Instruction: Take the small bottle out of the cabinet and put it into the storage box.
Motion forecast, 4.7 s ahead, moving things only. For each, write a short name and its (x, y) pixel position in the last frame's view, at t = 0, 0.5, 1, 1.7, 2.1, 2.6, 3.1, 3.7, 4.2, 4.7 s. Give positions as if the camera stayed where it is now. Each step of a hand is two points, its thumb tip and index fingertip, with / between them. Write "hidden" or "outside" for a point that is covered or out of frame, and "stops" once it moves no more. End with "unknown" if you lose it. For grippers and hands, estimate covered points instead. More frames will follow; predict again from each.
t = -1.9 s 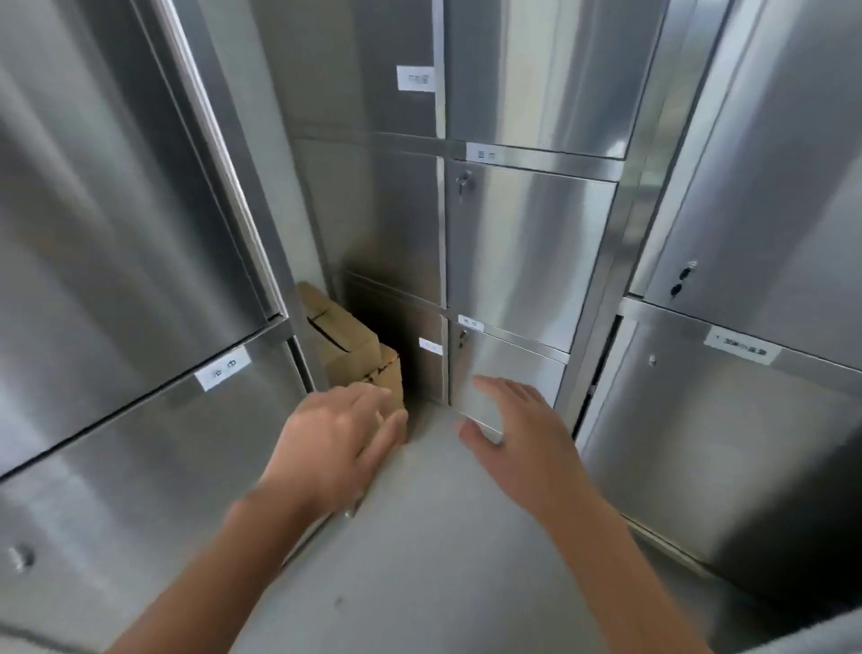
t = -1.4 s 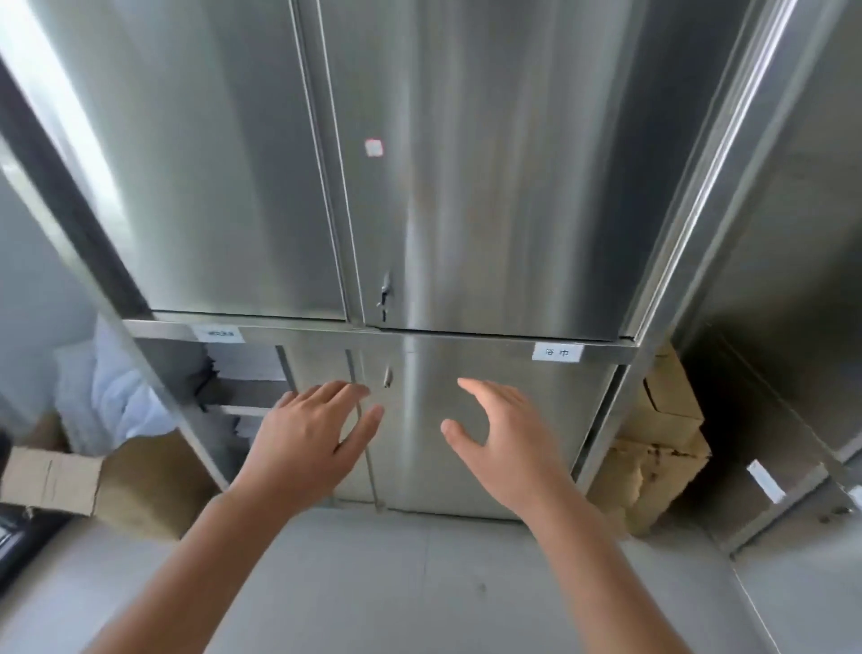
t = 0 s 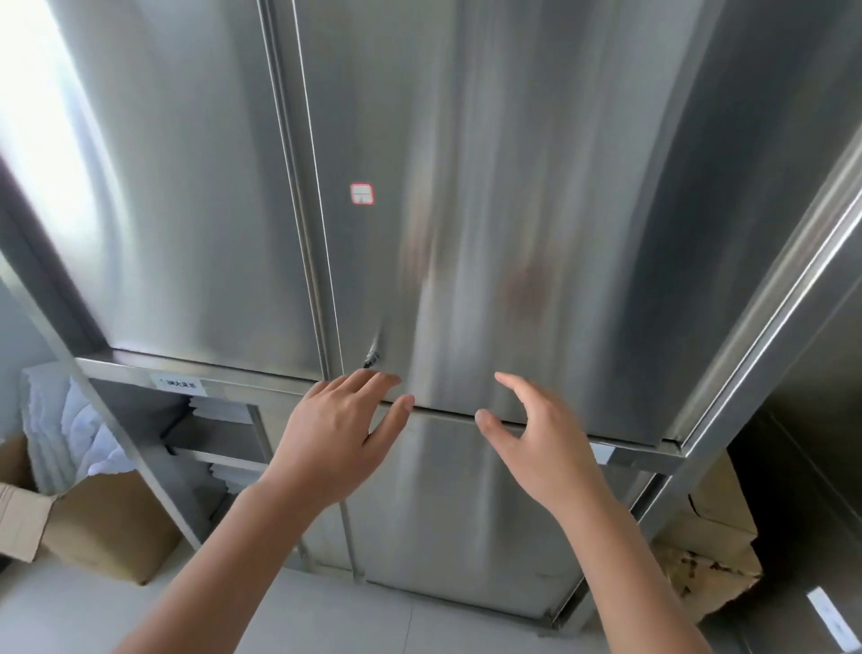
plain steel sliding cabinet door: (168, 182) (168, 182) (168, 182) (168, 182) (168, 182) (168, 182) (168, 182) (168, 182) (202, 163) (277, 170)
left hand: (407, 400)/(398, 389) (151, 421)/(155, 420) outside outside (31, 303)/(42, 283) (50, 283)/(48, 254) (33, 280)/(54, 256) (42, 279)/(50, 250) (50, 273)/(49, 249) (84, 281)/(96, 256)
right hand: (482, 412)/(497, 372) (229, 410)/(235, 362) (44, 409)/(65, 362) (70, 349)/(99, 319) (74, 318)/(109, 292) (74, 308)/(115, 286) (71, 303)/(119, 283) (74, 295)/(116, 275) (87, 300)/(127, 280) (116, 304)/(157, 283)

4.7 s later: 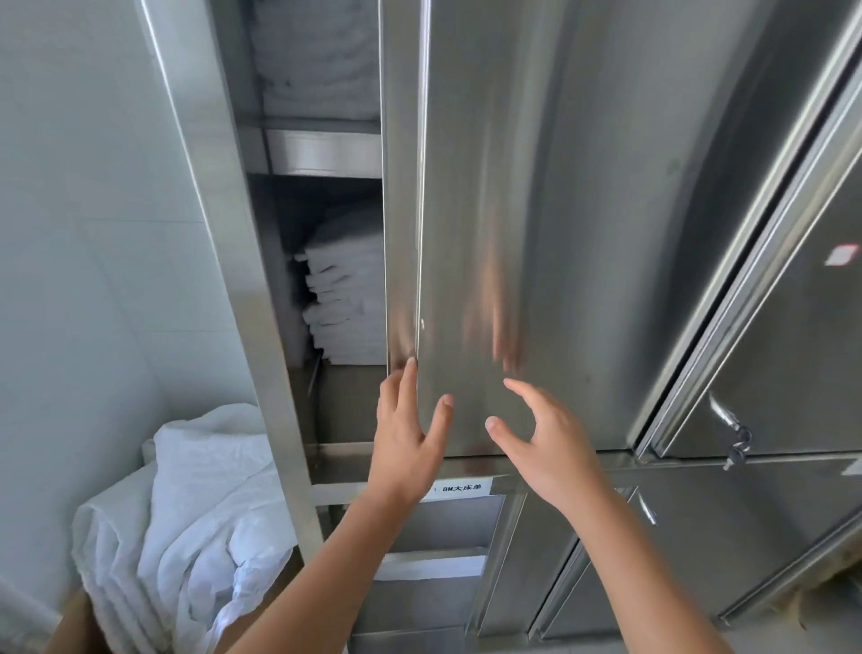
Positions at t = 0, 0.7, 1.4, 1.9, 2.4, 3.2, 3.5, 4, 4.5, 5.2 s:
plain steel sliding cabinet door: (593, 222) (644, 222) (594, 222) (545, 217) (523, 223) outside stops
left hand: (448, 395)/(413, 354) (512, 405)/(491, 360) (434, 408)/(412, 368) (382, 414)/(351, 369) (363, 406)/(324, 368) (631, 494)/(605, 470) outside outside outside outside
right hand: (492, 416)/(505, 377) (576, 428)/(592, 389) (501, 441)/(516, 395) (449, 445)/(464, 397) (435, 454)/(452, 405) (705, 530)/(724, 480) outside outside outside outside

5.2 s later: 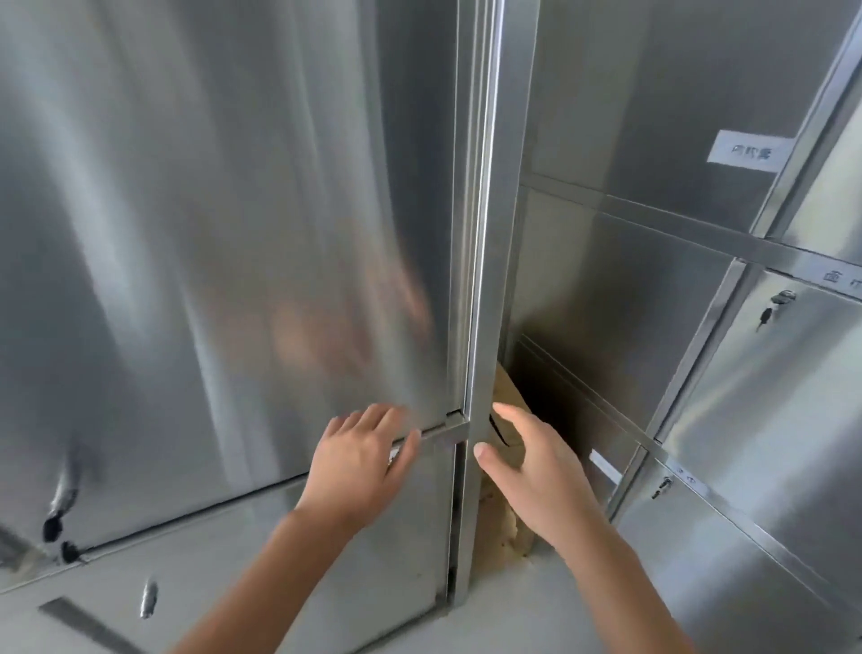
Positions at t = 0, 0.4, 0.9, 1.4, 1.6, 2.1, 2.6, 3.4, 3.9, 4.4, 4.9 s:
steel sliding cabinet door with key and red sticker: (229, 243) (229, 243) (229, 243) (229, 243) (220, 219) (75, 238) outside outside outside stops
left hand: (409, 433)/(401, 427) (395, 386)/(379, 367) (388, 355)/(361, 347) (370, 376)/(345, 368) (347, 384)/(324, 378) (297, 403)/(279, 394) (106, 470)/(102, 456) (16, 501)/(29, 479) (244, 431)/(242, 411) (354, 405)/(332, 388) (388, 391)/(358, 377)
right hand: (481, 440)/(495, 396) (454, 354)/(459, 319) (449, 321)/(455, 289) (437, 323)/(449, 289) (429, 325)/(448, 290) (342, 367)/(360, 311) (170, 429)/(192, 350) (104, 466)/(122, 406) (307, 414)/(320, 366) (403, 391)/(403, 346) (426, 381)/(422, 337)

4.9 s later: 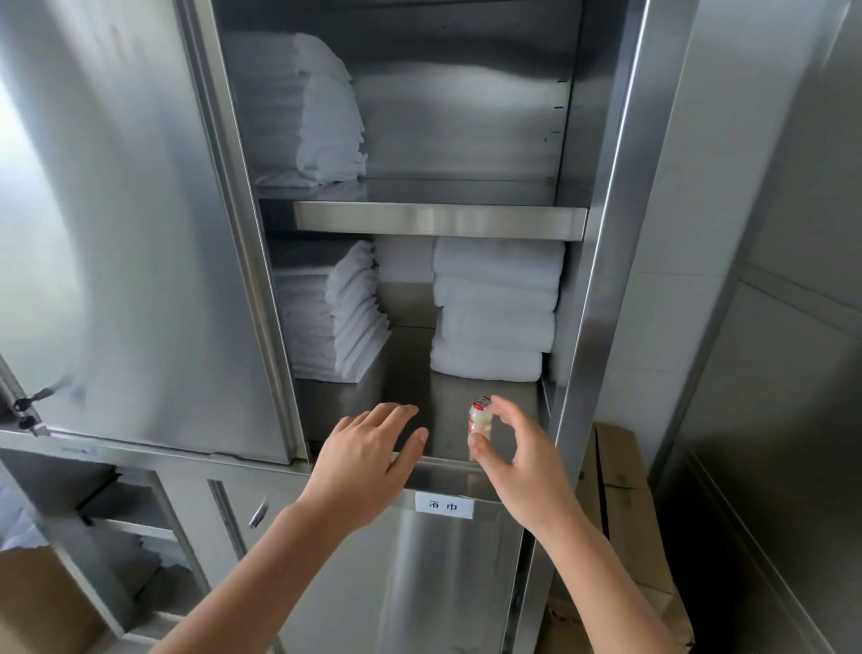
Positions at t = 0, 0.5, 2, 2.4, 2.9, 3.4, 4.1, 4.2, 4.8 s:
small bottle with red foil cap: (481, 418) (481, 418) (485, 415) (395, 506) outside hidden hidden hidden hidden
left hand: (421, 428)/(416, 408) (426, 444)/(422, 436) (455, 422)/(445, 416) (344, 549)/(322, 543) outside unknown
right hand: (471, 436)/(489, 396) (468, 448)/(490, 414) (476, 432)/(487, 412) (391, 534)/(394, 512) outside unknown

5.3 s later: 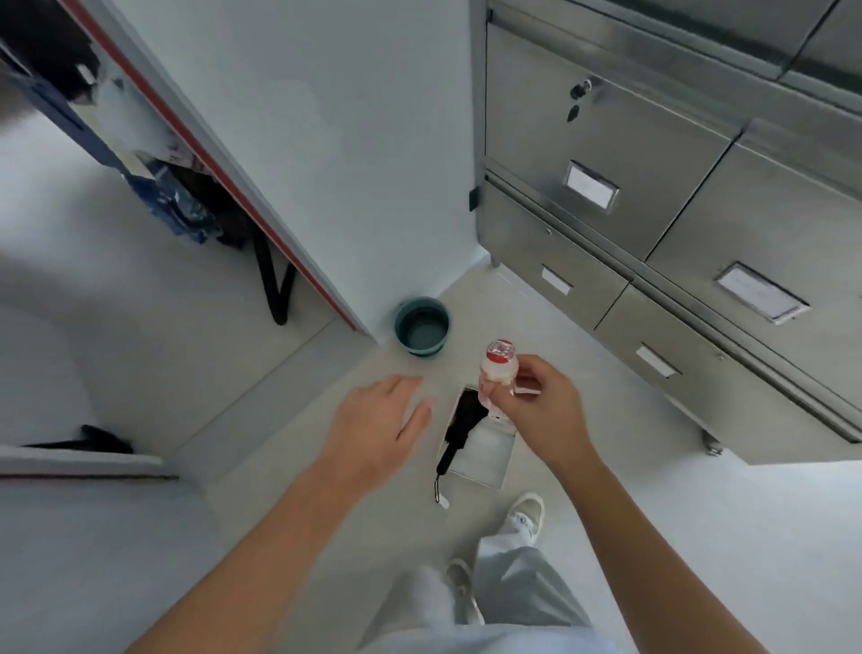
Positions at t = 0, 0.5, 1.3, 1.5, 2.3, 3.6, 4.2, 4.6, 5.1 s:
small bottle with red foil cap: (498, 368) (473, 347) (480, 449) (481, 444) (482, 429) (476, 434) stops
left hand: (428, 399)/(417, 385) (427, 362)/(428, 356) (453, 441)/(451, 440) (458, 435)/(456, 434) (461, 420)/(460, 422) (503, 299)/(497, 297) (469, 104)/(475, 92) (449, 115)/(485, 99) (385, 545)/(489, 471)
right hand: (486, 385)/(495, 367) (462, 356)/(473, 346) (472, 448)/(481, 450) (472, 444)/(483, 445) (478, 432)/(485, 431) (537, 328)/(549, 314) (573, 158)/(622, 99) (608, 200)/(697, 143) outside

